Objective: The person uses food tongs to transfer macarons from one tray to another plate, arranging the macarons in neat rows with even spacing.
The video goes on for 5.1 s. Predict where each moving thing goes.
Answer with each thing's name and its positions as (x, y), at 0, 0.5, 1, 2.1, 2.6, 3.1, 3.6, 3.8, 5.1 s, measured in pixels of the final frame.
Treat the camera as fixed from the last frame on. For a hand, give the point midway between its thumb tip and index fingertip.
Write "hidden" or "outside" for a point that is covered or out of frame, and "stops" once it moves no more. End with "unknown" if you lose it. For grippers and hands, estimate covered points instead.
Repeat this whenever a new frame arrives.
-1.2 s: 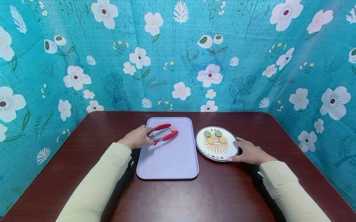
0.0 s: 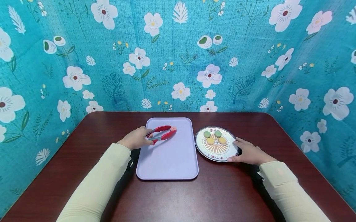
red-tipped metal tongs: (156, 135) (156, 135) (156, 135) (156, 133) (158, 133) (161, 133) (161, 132) (162, 131) (170, 133)
pink macaron: (174, 129) (173, 129) (174, 129) (174, 127) (177, 126) (180, 126) (180, 125) (182, 124) (192, 126)
left hand: (155, 139) (155, 139) (155, 139) (155, 137) (156, 136) (158, 136) (158, 136) (159, 136) (169, 136)

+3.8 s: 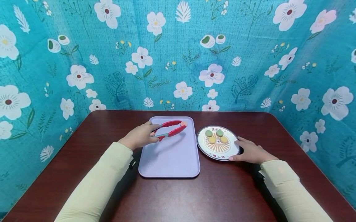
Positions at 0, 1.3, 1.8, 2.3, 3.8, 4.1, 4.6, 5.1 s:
red-tipped metal tongs: (164, 131) (172, 133) (178, 133) (184, 135) (196, 141) (199, 143) (203, 145) (204, 146)
pink macaron: (184, 124) (194, 126) (200, 127) (207, 129) (218, 138) (221, 141) (223, 145) (224, 146)
left hand: (161, 135) (171, 136) (176, 137) (182, 138) (194, 144) (197, 145) (200, 147) (202, 148)

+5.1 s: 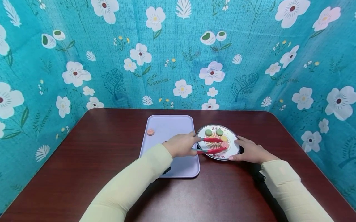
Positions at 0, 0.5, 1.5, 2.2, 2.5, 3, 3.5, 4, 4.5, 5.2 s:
red-tipped metal tongs: (205, 146) (206, 146) (211, 148) (211, 148) (211, 147) (210, 147) (208, 143) (202, 142) (195, 141) (184, 139)
left hand: (203, 147) (204, 148) (209, 150) (209, 149) (209, 149) (209, 148) (207, 144) (199, 143) (192, 143) (180, 142)

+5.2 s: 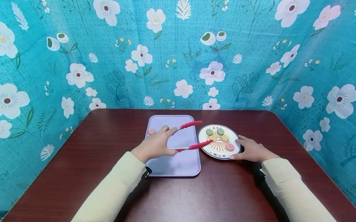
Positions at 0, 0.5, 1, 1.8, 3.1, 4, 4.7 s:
red-tipped metal tongs: (184, 139) (177, 138) (168, 136) (153, 137) (142, 138) (139, 138) (138, 138)
left hand: (181, 142) (174, 141) (166, 140) (150, 140) (139, 141) (135, 142) (133, 142)

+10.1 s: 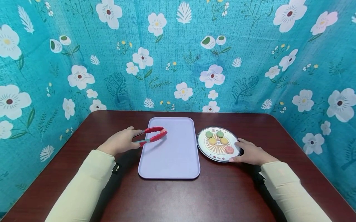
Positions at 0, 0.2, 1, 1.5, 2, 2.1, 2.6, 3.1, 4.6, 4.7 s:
red-tipped metal tongs: (147, 136) (147, 136) (153, 135) (158, 135) (164, 136) (165, 136) (170, 136) (174, 137) (188, 142) (189, 142)
pink macaron: (164, 131) (164, 131) (169, 130) (176, 130) (182, 131) (182, 131) (188, 132) (192, 133) (206, 140) (207, 141)
left hand: (143, 140) (144, 140) (150, 139) (155, 139) (161, 139) (162, 139) (167, 140) (171, 141) (185, 146) (186, 146)

